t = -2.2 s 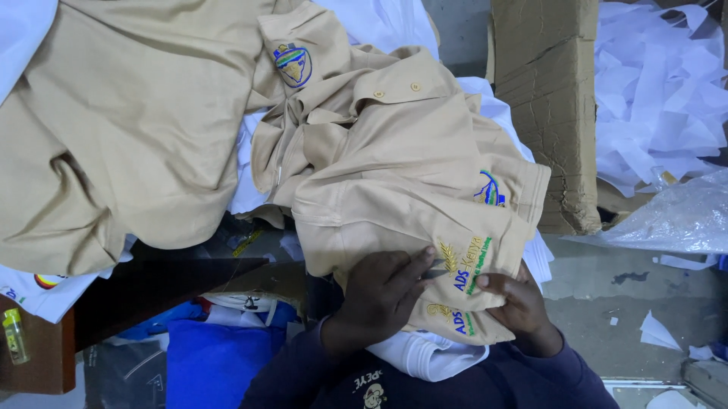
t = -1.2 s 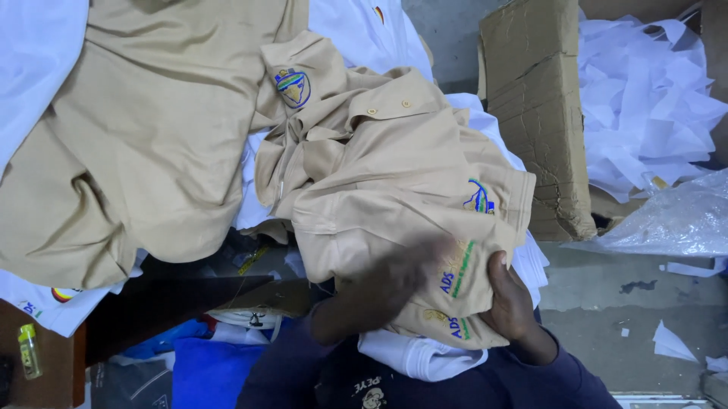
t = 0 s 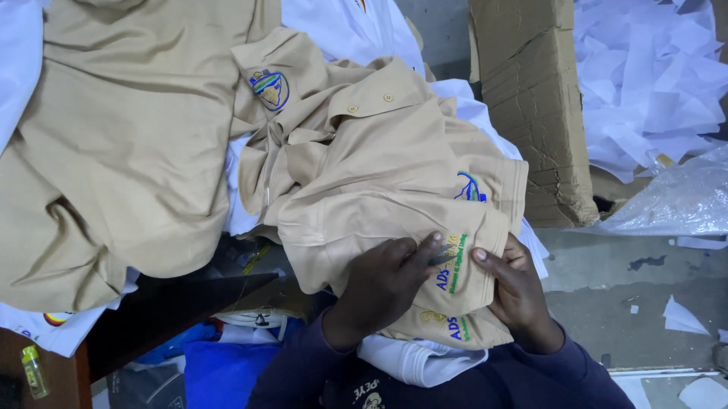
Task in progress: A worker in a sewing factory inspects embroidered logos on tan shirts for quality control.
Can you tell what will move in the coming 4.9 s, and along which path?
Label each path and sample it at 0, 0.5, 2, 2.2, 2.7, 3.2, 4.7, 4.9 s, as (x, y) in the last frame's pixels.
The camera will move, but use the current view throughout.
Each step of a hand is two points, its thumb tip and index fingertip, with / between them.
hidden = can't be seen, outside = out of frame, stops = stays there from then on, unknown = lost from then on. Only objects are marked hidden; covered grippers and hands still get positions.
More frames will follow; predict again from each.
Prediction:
small metal thread snips: (440, 256) (442, 257) (436, 258) (437, 260) (410, 345) hidden hidden (434, 374)
tan polo shirt with blue crest: (389, 204) (390, 204) (392, 201) (390, 204) (388, 234) (382, 243) (439, 356) (439, 356)
tan polo shirt with green logo and hang tag: hidden hidden hidden hidden hidden hidden outside (265, 153)
left hand: (436, 267)/(442, 238) (440, 268)/(448, 237) (429, 265)/(443, 236) (418, 271)/(432, 251) (410, 349)/(430, 328) (368, 310)/(390, 294) (166, 238)/(170, 219) (401, 344)/(422, 330)
right hand: (470, 246)/(465, 234) (468, 251)/(463, 237) (460, 261)/(459, 259) (469, 273)/(468, 273) (517, 378)/(513, 356) (466, 320)/(493, 319) (412, 306)/(383, 277) (457, 245)/(436, 261)

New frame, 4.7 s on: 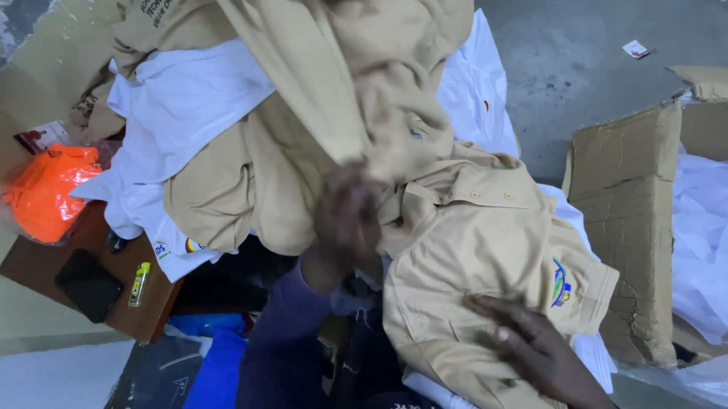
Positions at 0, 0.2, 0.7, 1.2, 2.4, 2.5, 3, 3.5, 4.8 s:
small metal thread snips: hidden (499, 404) hidden hidden (481, 317) (483, 318) (486, 300) (472, 267) (491, 309)
tan polo shirt with green logo and hang tag: (330, 74) (419, 178) (460, 236) (461, 233) (469, 224) (468, 223) (467, 223) (472, 216) (460, 216)
left hand: (359, 200)/(358, 192) (472, 367)/(497, 360) (457, 298)/(432, 246) (460, 342)/(447, 351) (502, 329)/(489, 283) (505, 329)/(490, 274) (504, 305)/(506, 274) (486, 292)/(469, 236) (487, 318)/(496, 292)
right hand: (486, 343)/(464, 311) (543, 304)/(512, 319) (547, 295)/(550, 264) (682, 331)/(698, 328) (537, 384)/(509, 299) (487, 361)/(490, 314) (544, 310)/(517, 295) (528, 302)/(523, 285) (519, 333)/(518, 295)

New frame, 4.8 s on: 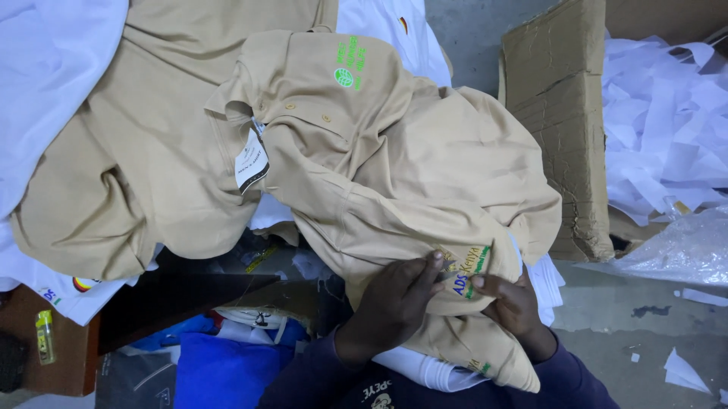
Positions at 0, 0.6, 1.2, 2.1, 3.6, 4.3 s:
small metal thread snips: (440, 272) (440, 259) (441, 258) (436, 260) (435, 257) (435, 253)
left hand: (439, 281)/(442, 255) (433, 268)/(433, 249) (434, 266)/(433, 247) (429, 269)/(428, 251) (438, 266)/(433, 238) (433, 263)/(431, 240)
right hand: (474, 280)/(469, 239) (483, 273)/(462, 236) (482, 272)/(471, 250) (489, 277)/(454, 242) stops

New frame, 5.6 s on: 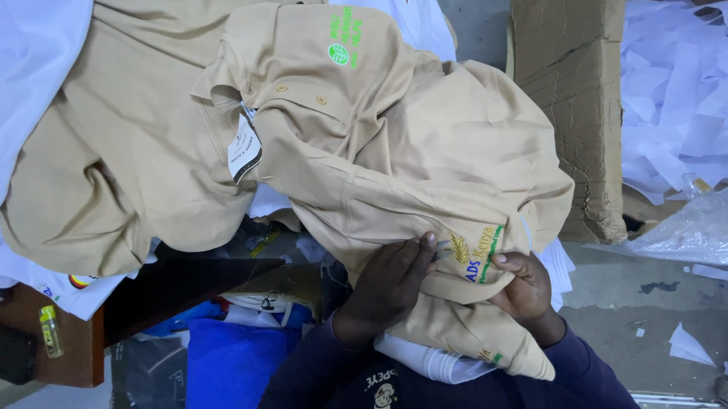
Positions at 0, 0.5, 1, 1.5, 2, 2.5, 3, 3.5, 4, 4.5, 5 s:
small metal thread snips: (440, 250) (441, 249) (438, 248) (439, 245) (438, 248) (448, 250) (457, 244) (453, 243) stops
left hand: (437, 262)/(435, 236) (439, 263)/(438, 235) (431, 260)/(434, 239) (433, 255)/(436, 237) (438, 260)/(438, 232) (452, 260)/(449, 232) (450, 255)/(452, 233) (441, 253)/(449, 239) (442, 251)/(450, 234) (444, 256)/(442, 229) (451, 257)/(445, 228)
right hand: (495, 264)/(468, 227) (495, 261)/(467, 221) (502, 264)/(478, 236) (498, 259)/(476, 226) (490, 256)/(475, 208) (499, 239)/(484, 212) (501, 243)/(488, 214) (502, 241)/(488, 218) (503, 244)/(490, 219) (496, 239)/(477, 210) (499, 240)/(482, 211)

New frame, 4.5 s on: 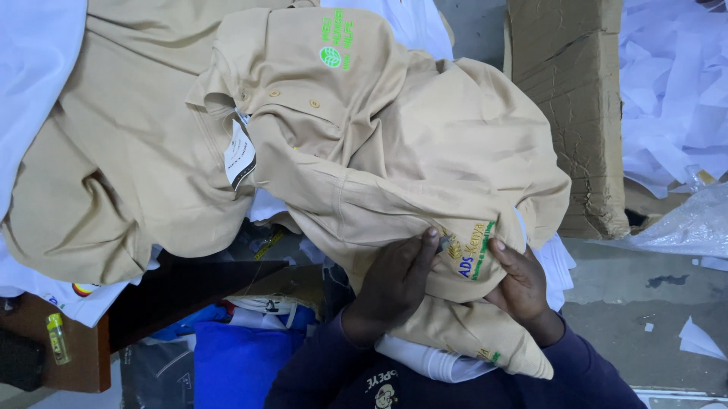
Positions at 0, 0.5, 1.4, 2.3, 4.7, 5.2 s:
small metal thread snips: (441, 243) (446, 243) (445, 253) (447, 241) (450, 244) (449, 258)
left hand: (440, 258)/(437, 230) (447, 258)/(441, 230) (447, 261)/(444, 234) (440, 257)/(448, 241) (442, 256)/(449, 242) (444, 268)/(450, 251)

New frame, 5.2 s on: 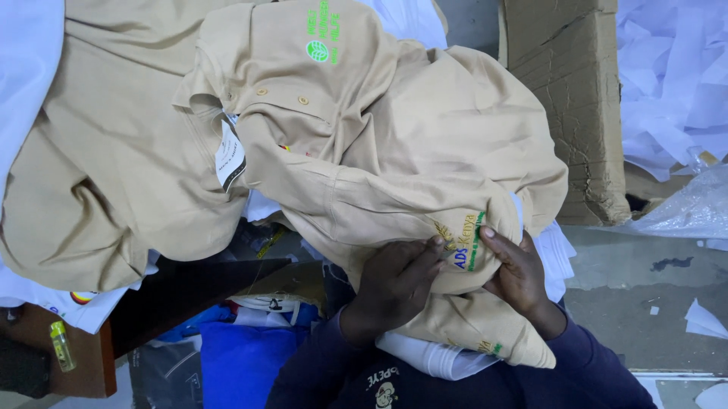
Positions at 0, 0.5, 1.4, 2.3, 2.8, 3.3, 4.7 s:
left hand: (439, 263)/(445, 246) (437, 261)/(445, 246) (436, 269)/(448, 251) (437, 270)/(446, 254) (441, 263)/(451, 249) (469, 350)/(488, 325) (453, 276)/(451, 231)

